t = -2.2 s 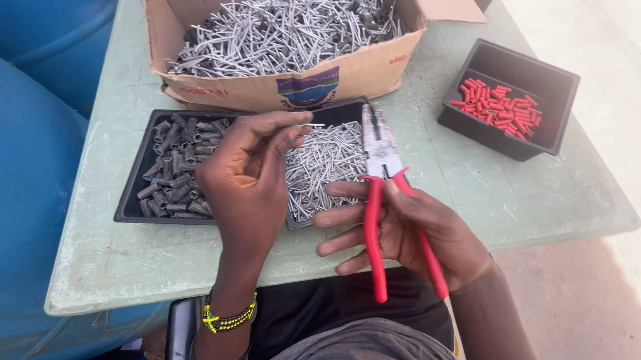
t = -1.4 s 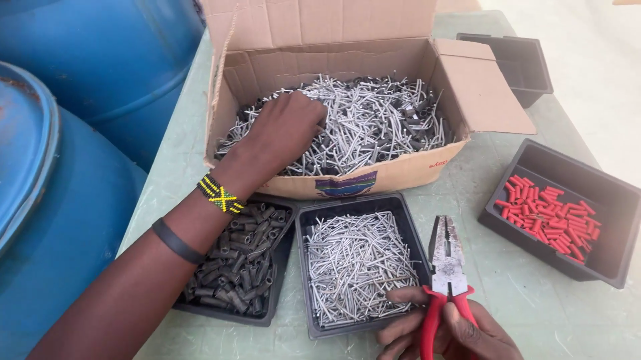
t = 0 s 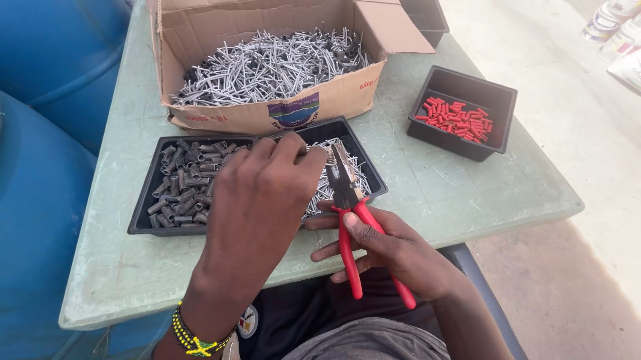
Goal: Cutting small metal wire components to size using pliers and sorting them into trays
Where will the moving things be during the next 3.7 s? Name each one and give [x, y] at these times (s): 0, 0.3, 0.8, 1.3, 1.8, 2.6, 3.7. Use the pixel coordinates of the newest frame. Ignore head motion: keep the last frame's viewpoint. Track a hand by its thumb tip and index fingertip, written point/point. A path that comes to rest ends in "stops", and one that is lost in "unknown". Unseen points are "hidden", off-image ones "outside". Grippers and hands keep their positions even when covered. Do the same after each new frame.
red-handled pliers: [353, 212] [346, 210] [346, 202] [342, 204] [341, 198] [357, 203] [368, 199]
thin silver wire piece: [330, 152] [325, 163] [339, 162] [328, 164] [324, 157] hidden hidden
left hand: [288, 160]/[303, 173] [292, 175]/[308, 173] [329, 157]/[316, 161] [320, 155]/[315, 158] [315, 152]/[311, 157] [294, 151]/[292, 155] [262, 120]/[290, 111]
right hand: [345, 220]/[313, 213] [343, 204]/[311, 223] [322, 208]/[336, 239] [324, 206]/[332, 235] [341, 199]/[308, 212] [360, 221]/[316, 214] [366, 206]/[320, 214]

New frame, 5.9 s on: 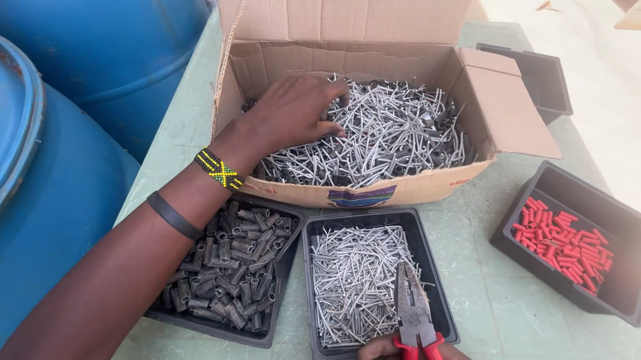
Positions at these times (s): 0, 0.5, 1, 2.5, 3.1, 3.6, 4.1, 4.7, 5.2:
thin silver wire piece: hidden hidden hidden [363, 351] [374, 357] [384, 344] [376, 357] outside outside
left hand: [340, 132]/[342, 101] [314, 111]/[336, 117] [336, 116]/[330, 120] [360, 348]/[319, 339] [373, 355]/[339, 345] [377, 343]/[338, 333] [369, 354]/[332, 349] [370, 348]/[350, 358] [369, 353]/outside

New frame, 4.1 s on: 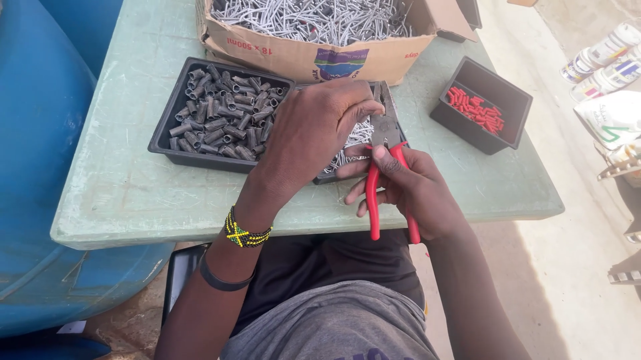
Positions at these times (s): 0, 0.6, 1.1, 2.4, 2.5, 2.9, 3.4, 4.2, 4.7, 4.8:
red-handled pliers: [388, 153] [402, 164] [399, 163] [445, 146] [452, 142] [438, 131] [431, 139] [428, 144] stops
thin silver wire piece: [384, 107] [385, 121] [385, 112] [351, 83] [337, 74] hidden hidden hidden hidden hidden
left hand: [380, 103]/[350, 118] [378, 105]/[361, 128] [379, 103]/[363, 127] [350, 86]/[344, 88] [335, 79]/[333, 79] outside [268, 20]/[282, 22] outside/[279, 5] [288, 5]/[290, 5] [287, 4]/outside
right hand: [376, 148]/[346, 156] [383, 159]/[379, 188] [399, 158]/[357, 165] [456, 148]/[409, 147] [460, 140]/[417, 138] [441, 128]/[399, 127] [431, 137]/[394, 137] [428, 143]/[391, 143] stops

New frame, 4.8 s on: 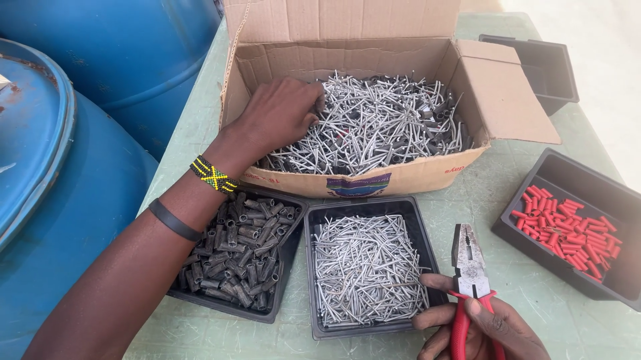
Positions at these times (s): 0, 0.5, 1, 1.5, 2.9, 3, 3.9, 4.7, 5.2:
red-handled pliers: [473, 296] [475, 296] [476, 294] [477, 293] outside outside outside outside outside
thin silver wire piece: hidden hidden hidden hidden [382, 320] [357, 337] outside hidden hidden
left hand: [311, 115]/[317, 108] [286, 112]/[331, 71] [285, 112]/[291, 85] [290, 95]/[293, 100] [363, 311]/[366, 317] [342, 321]/[341, 332] outside outside outside
right hand: [471, 303]/[425, 280] [471, 301]/[426, 279] [472, 301]/[428, 278] [473, 299]/[428, 277] outside/[360, 357] outside outside outside outside

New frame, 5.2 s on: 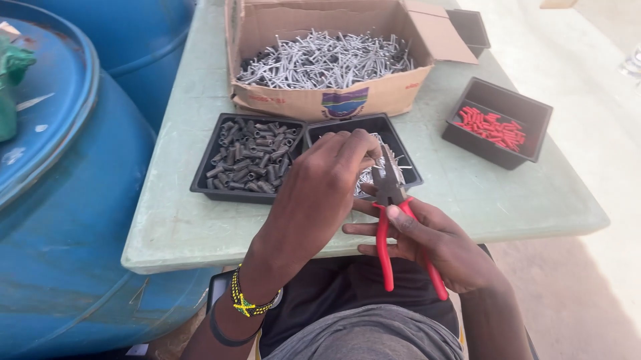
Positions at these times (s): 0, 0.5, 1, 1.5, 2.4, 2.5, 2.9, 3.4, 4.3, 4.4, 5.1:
red-handled pliers: [395, 210] [393, 209] [392, 207] [389, 207] [390, 209] [387, 211] [380, 216] [386, 218] [362, 193] [365, 193] [365, 189]
left hand: [354, 163]/[366, 162] [377, 209]/[378, 169] [373, 202]/[382, 164] [356, 174]/[375, 159] [361, 191]/[381, 165] [358, 191]/[378, 165] [357, 180]/[379, 170] [369, 183]/[390, 177] [328, 153]/[348, 158] [332, 154]/[354, 159] [334, 159]/[356, 155]
right hand: [389, 210]/[359, 196] [388, 204]/[372, 225] [383, 206]/[370, 221] [383, 204]/[352, 212] [371, 210]/[378, 231] [373, 212]/[364, 230] [368, 206]/[352, 242] [353, 223]/[365, 259] [355, 226]/[342, 237] [357, 219]/[353, 239] [366, 202]/[336, 223]

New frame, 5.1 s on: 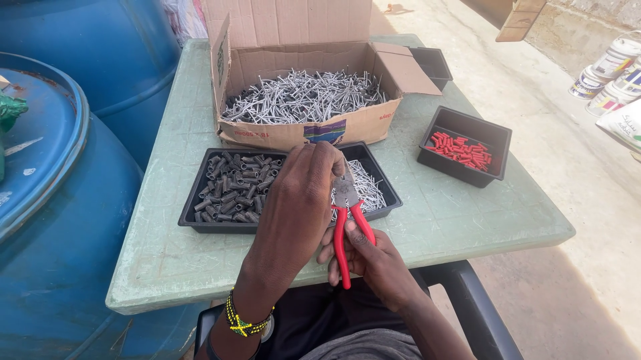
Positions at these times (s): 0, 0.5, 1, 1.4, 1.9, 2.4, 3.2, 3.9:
red-handled pliers: [348, 210] [360, 201] [364, 202] [361, 203] [371, 196] [362, 201] [359, 199] [393, 182]
thin silver wire piece: hidden [348, 165] [350, 170] [346, 167] [339, 162] [335, 163] [324, 156] hidden
left hand: [316, 183]/[335, 178] [335, 158]/[339, 165] [333, 165]/[340, 167] [329, 160]/[334, 164] [321, 157]/[325, 159] [322, 157]/[323, 159] [311, 146]/[309, 150] [301, 142]/[314, 128]
right hand: [349, 222]/[322, 244] [364, 214]/[323, 218] [363, 213]/[338, 218] [367, 213]/[331, 221] [372, 205]/[340, 206] [366, 214]/[328, 219] [354, 226]/[332, 204] [384, 209]/[364, 189]

